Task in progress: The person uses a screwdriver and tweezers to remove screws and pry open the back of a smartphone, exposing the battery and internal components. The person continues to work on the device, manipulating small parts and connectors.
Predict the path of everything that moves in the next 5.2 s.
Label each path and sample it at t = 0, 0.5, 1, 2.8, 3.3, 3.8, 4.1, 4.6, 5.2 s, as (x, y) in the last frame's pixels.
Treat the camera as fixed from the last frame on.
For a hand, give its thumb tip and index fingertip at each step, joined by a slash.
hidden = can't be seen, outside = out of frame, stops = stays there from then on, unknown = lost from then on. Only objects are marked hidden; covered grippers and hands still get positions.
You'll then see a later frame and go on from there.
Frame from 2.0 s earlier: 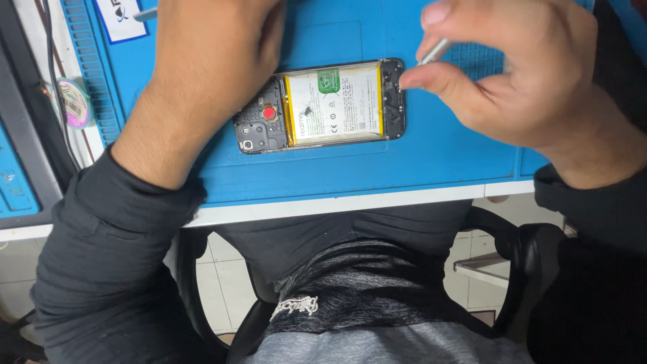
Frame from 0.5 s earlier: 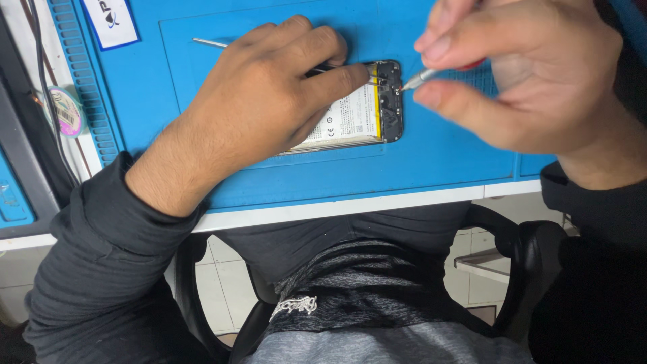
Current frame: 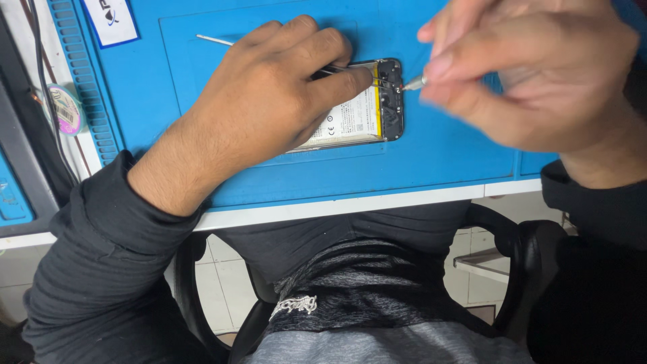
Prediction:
silver screwdriver with red cap: (435, 74) (452, 39) (447, 40) (451, 43) (446, 44) (444, 54) (423, 95) (430, 90) (429, 82)
metal tweezers: (293, 60) (295, 62) (295, 63) (223, 20) (236, 25) (248, 30) (256, 32) (270, 41) (275, 48)
left hand: (341, 97)/(364, 75) (344, 95)/(368, 75) (341, 96)/(367, 73) (266, 38)/(287, 31) unknown
right hand: (432, 80)/(436, 52) (440, 49)/(467, 13) (441, 53)/(462, 22) (439, 57)/(465, 13) (443, 55)/(479, 7) (424, 62)/(455, 6) (406, 127)/(436, 86) (396, 112)/(423, 72) (409, 94)/(422, 72)

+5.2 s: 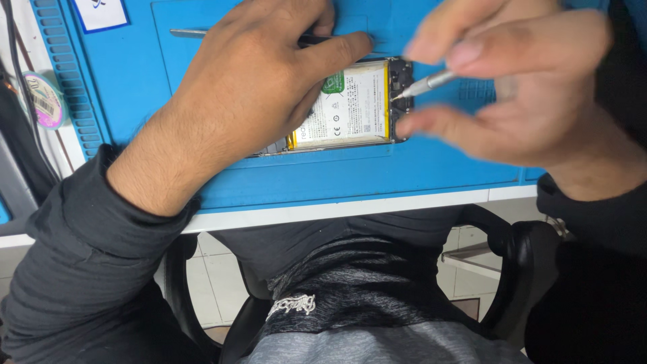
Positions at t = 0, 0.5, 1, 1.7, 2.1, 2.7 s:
silver screwdriver with red cap: (439, 79) (442, 77) (447, 68) (439, 88) (431, 80) (433, 82)
metal tweezers: (278, 39) (280, 38) (285, 50) (291, 65) (288, 67) (287, 78)
left hand: (312, 74)/(357, 47) (314, 72)/(353, 42) (332, 79)/(361, 63) (343, 110)/(365, 87) (342, 110)/(362, 87) (339, 115)/(357, 90)
right hand: (417, 91)/(433, 68) (426, 74)/(431, 51) (428, 90)/(451, 63) (432, 87)/(440, 73) (419, 92)/(433, 68) (425, 82)/(441, 59)

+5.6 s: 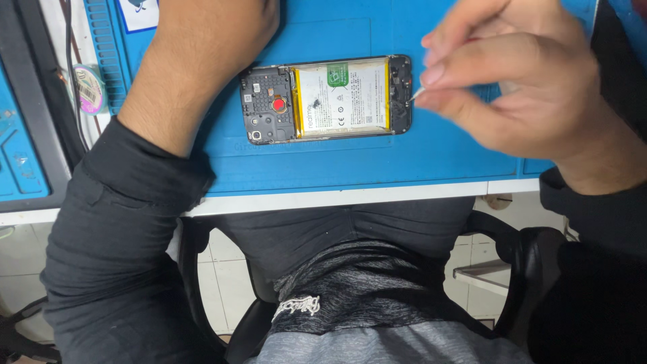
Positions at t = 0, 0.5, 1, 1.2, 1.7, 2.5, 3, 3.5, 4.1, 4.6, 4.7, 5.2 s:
silver screwdriver with red cap: (433, 81) (445, 78) (444, 75) (443, 75) (452, 61) (486, 38) (468, 35) (441, 92) (425, 149) (426, 133) (425, 133) (421, 134)
metal tweezers: hidden hidden hidden (277, 44) (305, 84) (294, 64) hidden hidden (285, 70) (303, 108) stops
right hand: (428, 88)/(440, 69) (441, 92)/(443, 69) (444, 85)/(445, 72) (447, 84)/(438, 48) (433, 75)/(455, 20) (453, 59)/(460, 32) (472, 24)/outside (417, 115)/(451, 41) (419, 170)/(415, 156) (420, 168)/(421, 142) (419, 154)/(425, 134) (425, 163)/(427, 148)

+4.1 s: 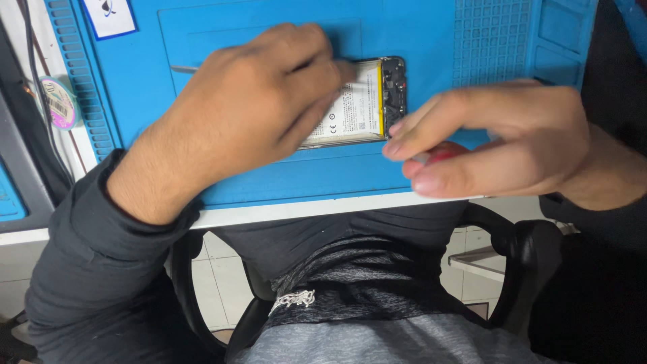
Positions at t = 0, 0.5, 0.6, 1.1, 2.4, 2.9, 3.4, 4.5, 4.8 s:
silver screwdriver with red cap: (425, 157) (426, 141) (425, 141) (420, 143) (418, 118) (428, 164) hidden (416, 142) (412, 140)
metal tweezers: (273, 75) (294, 113) (295, 115) (294, 112) (276, 94) (252, 59) (227, 22) (299, 114) (298, 116)
left hand: (330, 99)/(342, 76) (335, 138)/(350, 125) (332, 135)/(349, 126) (330, 141)/(356, 130) (335, 111)/(344, 96) unknown
right hand: (419, 178)/(414, 165) (420, 177)/(421, 153) (418, 161)/(425, 144) (424, 172)/(428, 160) (394, 146)/(406, 104) (436, 191)/(429, 179) (428, 161)/(431, 153) (417, 159)/(412, 150) (417, 160)/(411, 153)

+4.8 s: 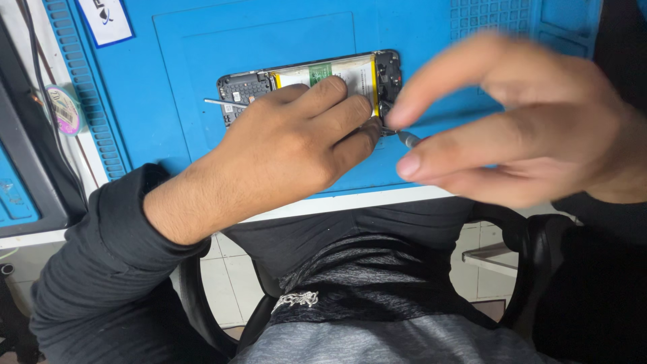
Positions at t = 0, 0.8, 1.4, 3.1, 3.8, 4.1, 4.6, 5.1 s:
opened smartphone with exposed battery: (311, 103) (311, 103) (311, 103) (311, 103) (311, 103) (311, 103) (311, 103) (315, 121)
silver screwdriver with red cap: (417, 145) hidden hidden hidden outside outside outside outside
metal tweezers: (298, 117) (298, 115) (298, 116) hidden outside outside (415, 21) outside
left hand: (349, 144)/(366, 131) (342, 144)/(359, 130) (343, 144)/(361, 129) outside outside outside (357, 29)/(341, 4) (327, 150)/(325, 28)
right hand: (422, 165)/(414, 160) (406, 138)/(401, 124) (405, 131)/(398, 124) outside outside outside (428, 51)/(433, 17) (412, 51)/(394, 27)

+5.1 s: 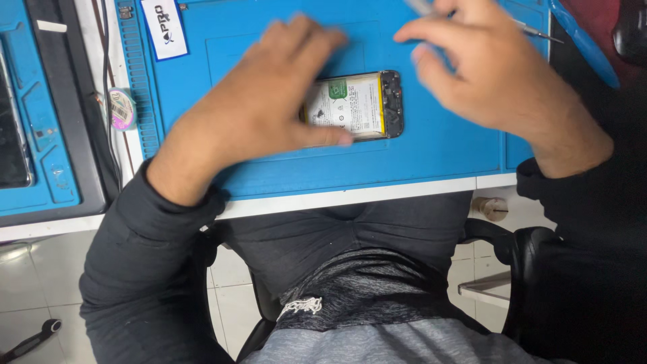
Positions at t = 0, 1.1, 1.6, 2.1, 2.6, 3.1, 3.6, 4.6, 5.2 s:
opened smartphone with exposed battery: (332, 109) (359, 21) (349, 31) (347, 40) (351, 45) (356, 49) (343, 39) (344, 36) (349, 42)
metal tweezers: (437, 20) (465, 48) (540, 56) (519, 79) (510, 61) (488, 48) (462, 38) (418, 152) (410, 145)
left hand: (340, 139)/(342, 41) (349, 41)/outside (357, 70)/outside (354, 75)/outside (368, 98)/(351, 3) (372, 102)/(360, 6) (362, 81)/outside (359, 64)/outside (369, 67)/(357, 2)
right hand: (408, 63)/(394, 46) (507, 30)/(465, 11) (520, 68)/(512, 35) (470, 82)/(496, 55) (458, 75)/(488, 45) (451, 70)/(471, 44) (443, 58)/(450, 45) (385, 110)/(390, 83) (383, 113)/(384, 82)

